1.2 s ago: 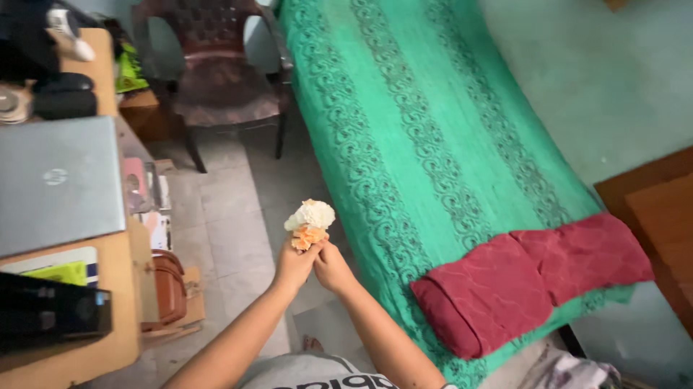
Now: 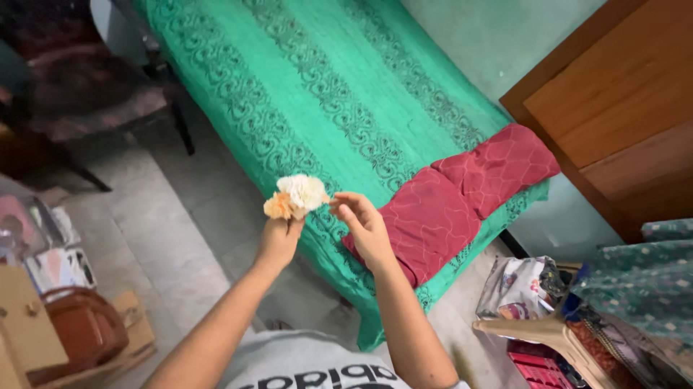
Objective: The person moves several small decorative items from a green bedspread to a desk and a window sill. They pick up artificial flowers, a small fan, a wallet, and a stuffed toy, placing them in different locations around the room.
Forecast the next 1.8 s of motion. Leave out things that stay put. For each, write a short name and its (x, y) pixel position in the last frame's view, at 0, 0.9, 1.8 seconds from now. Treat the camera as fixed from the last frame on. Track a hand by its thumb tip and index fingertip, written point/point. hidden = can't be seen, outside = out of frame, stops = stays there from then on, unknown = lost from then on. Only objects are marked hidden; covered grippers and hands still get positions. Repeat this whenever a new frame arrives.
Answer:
white and orange artificial flowers: (296, 199) (322, 244) (480, 224)
left hand: (301, 212)/(300, 221) (319, 259)/(324, 253) (466, 234)/(466, 202)
right hand: (343, 209)/(337, 197) (343, 260)/(342, 242) (504, 268)/(526, 227)

